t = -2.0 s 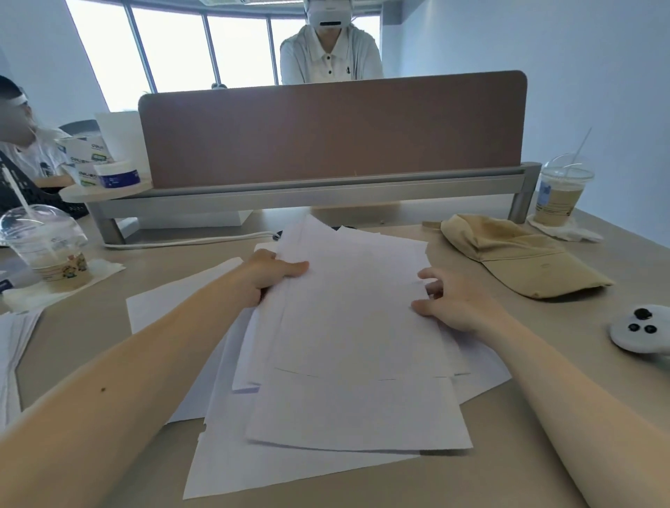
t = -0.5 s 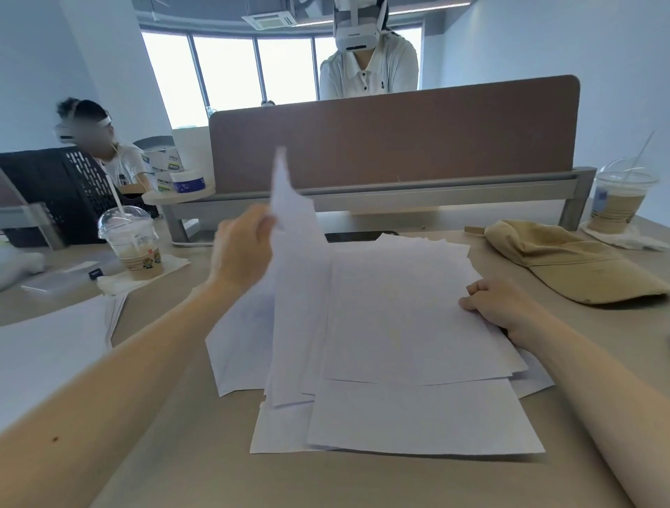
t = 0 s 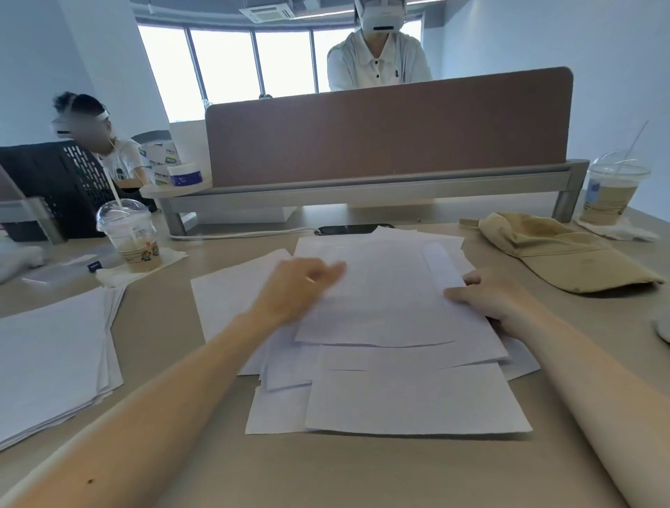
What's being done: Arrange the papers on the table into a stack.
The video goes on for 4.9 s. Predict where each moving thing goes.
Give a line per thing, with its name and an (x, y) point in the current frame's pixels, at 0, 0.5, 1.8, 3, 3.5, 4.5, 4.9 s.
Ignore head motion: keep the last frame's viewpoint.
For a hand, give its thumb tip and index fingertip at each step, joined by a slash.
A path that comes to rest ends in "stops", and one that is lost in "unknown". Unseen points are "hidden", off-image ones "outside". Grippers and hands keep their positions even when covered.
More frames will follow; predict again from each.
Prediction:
stack of white paper sheets: (393, 330) (355, 334) (348, 205) (295, 351) (289, 345) (297, 342) (298, 344)
left hand: (346, 270)/(331, 288) (298, 289)/(287, 284) (288, 215)/(271, 186) (234, 322)/(246, 305) (227, 276)/(241, 301) (242, 317)/(241, 291) (243, 316)/(240, 290)
right hand: (443, 294)/(456, 301) (414, 312)/(420, 277) (393, 197)/(400, 186) (350, 253)/(342, 256) (341, 362)/(315, 385) (384, 282)/(387, 278) (372, 284)/(376, 279)

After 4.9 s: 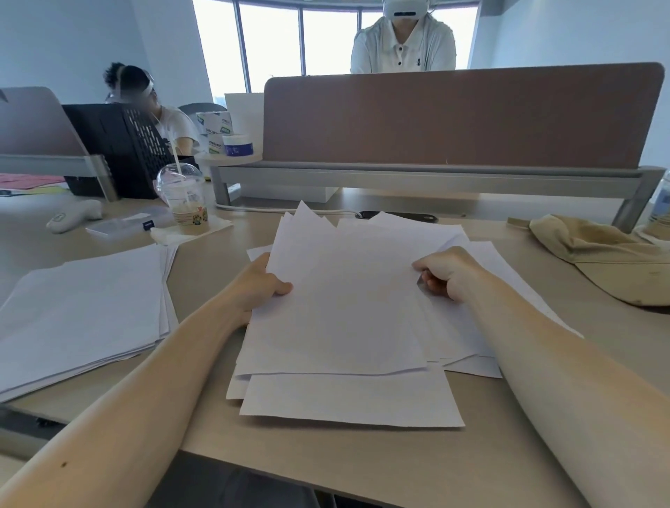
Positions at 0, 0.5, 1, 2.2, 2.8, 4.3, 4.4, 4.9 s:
stack of white paper sheets: (340, 319) (341, 318) (337, 326) (57, 312) (131, 299) stops
left hand: (290, 286)/(288, 261) (288, 285)/(288, 265) (296, 261)/(297, 263) (12, 311)/outside (127, 267)/(111, 254) (359, 268)/(364, 252) (357, 265)/(363, 248) (372, 226)/(385, 222)
right hand: (417, 271)/(422, 267) (348, 210)/(354, 216) (355, 297)/(369, 282) (161, 283)/(157, 267) (230, 266)/(224, 263) (427, 306)/(431, 280) (427, 307)/(431, 280) (454, 281)/(466, 271)

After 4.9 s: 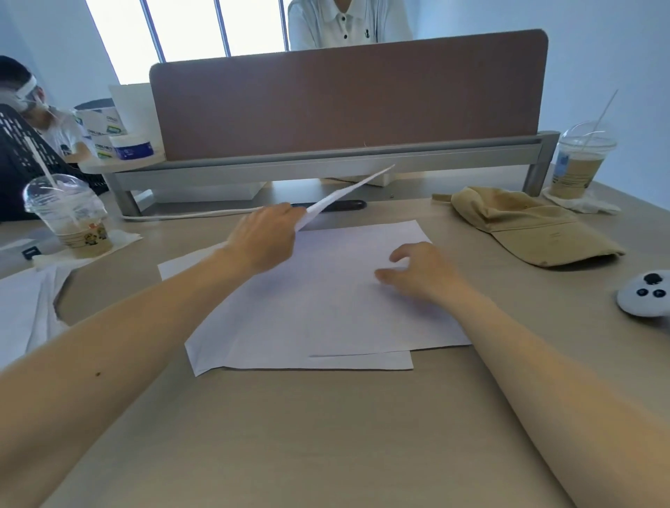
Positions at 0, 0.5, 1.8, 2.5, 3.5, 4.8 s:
sheaf of white paper sheets: (325, 299) (325, 299) (320, 308) (296, 318) (280, 320) (287, 318)
left hand: (285, 223)/(301, 216) (353, 267)/(339, 268) (225, 264)/(231, 276) (203, 281)/(207, 276) (229, 276)/(224, 265) (210, 284)/(209, 268)
right hand: (376, 270)/(389, 257) (397, 261)/(425, 258) (370, 286)/(388, 245) (376, 274)/(395, 263) (372, 270)/(397, 278) (363, 282)/(375, 280)

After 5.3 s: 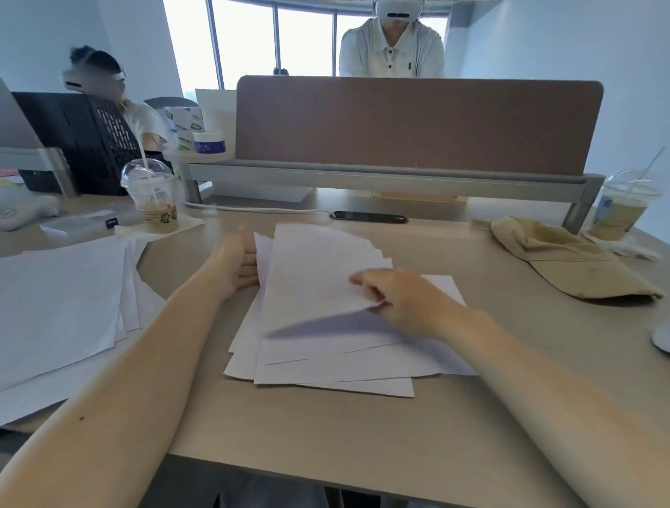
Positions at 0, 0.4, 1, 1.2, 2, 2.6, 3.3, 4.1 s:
sheaf of white paper sheets: (330, 319) (332, 318) (322, 309) (317, 306) (315, 312) (318, 318) (128, 286) (8, 345)
left hand: (256, 236)/(270, 253) (304, 288)/(267, 248) (298, 291)/(262, 249) (282, 290)/(246, 248) (257, 249)/(250, 257) (279, 290)/(278, 272) (63, 286)/(54, 265) outside
right hand: (367, 309)/(371, 305) (430, 303)/(459, 296) (452, 215)/(461, 226) (455, 132)/(463, 147) (362, 271)/(375, 279) (342, 299)/(363, 277) (177, 271)/(197, 266) (106, 296)/(124, 302)

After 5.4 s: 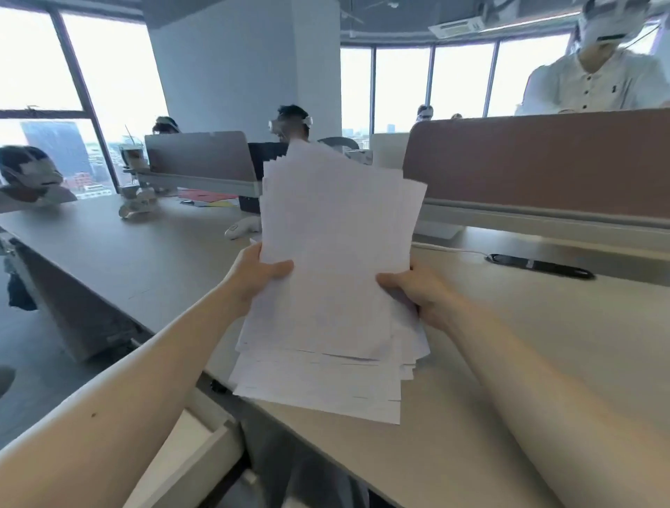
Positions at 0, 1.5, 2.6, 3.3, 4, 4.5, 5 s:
sheaf of white paper sheets: (333, 283) (498, 226) (435, 279) (464, 274) (483, 257) (477, 261) (470, 288)
left hand: (293, 267)/(291, 253) (458, 230)/(444, 210) (415, 224)/(395, 221) (381, 268)/(372, 254) (398, 253)/(380, 231) (402, 252)/(386, 234) (405, 272)/(392, 252)
right hand: (374, 282)/(375, 273) (546, 204)/(558, 184) (527, 276)/(531, 236) (566, 265)/(580, 242) (590, 267)/(589, 235) (576, 263)/(580, 237) (561, 283)/(554, 265)

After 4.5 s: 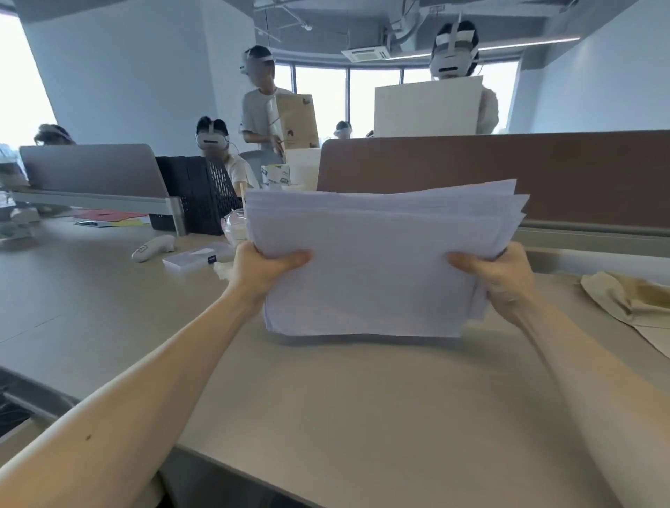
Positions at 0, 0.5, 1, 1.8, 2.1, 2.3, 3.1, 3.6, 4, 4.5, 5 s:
sheaf of white paper sheets: (377, 264) (373, 289) (376, 286) (406, 225) (406, 261) (408, 260) (413, 267) (414, 267) (407, 258) (410, 260) (412, 260)
left hand: (313, 261)/(298, 245) (318, 279)/(305, 262) (321, 236)/(280, 199) (356, 228)/(353, 224) (369, 224)/(341, 204) (372, 191)/(343, 180) (359, 133)/(350, 164) (388, 206)/(351, 172) (368, 213)/(360, 194) (374, 205)/(363, 190) (376, 214)/(362, 204)
right hand: (449, 259)/(453, 237) (438, 278)/(437, 262) (430, 288)/(435, 279) (448, 212)/(449, 202) (452, 204)/(454, 199) (464, 172)/(475, 168) (486, 126)/(502, 175) (504, 121)/(501, 164) (460, 185)/(472, 170) (467, 171)/(471, 172) (463, 195)/(463, 204)

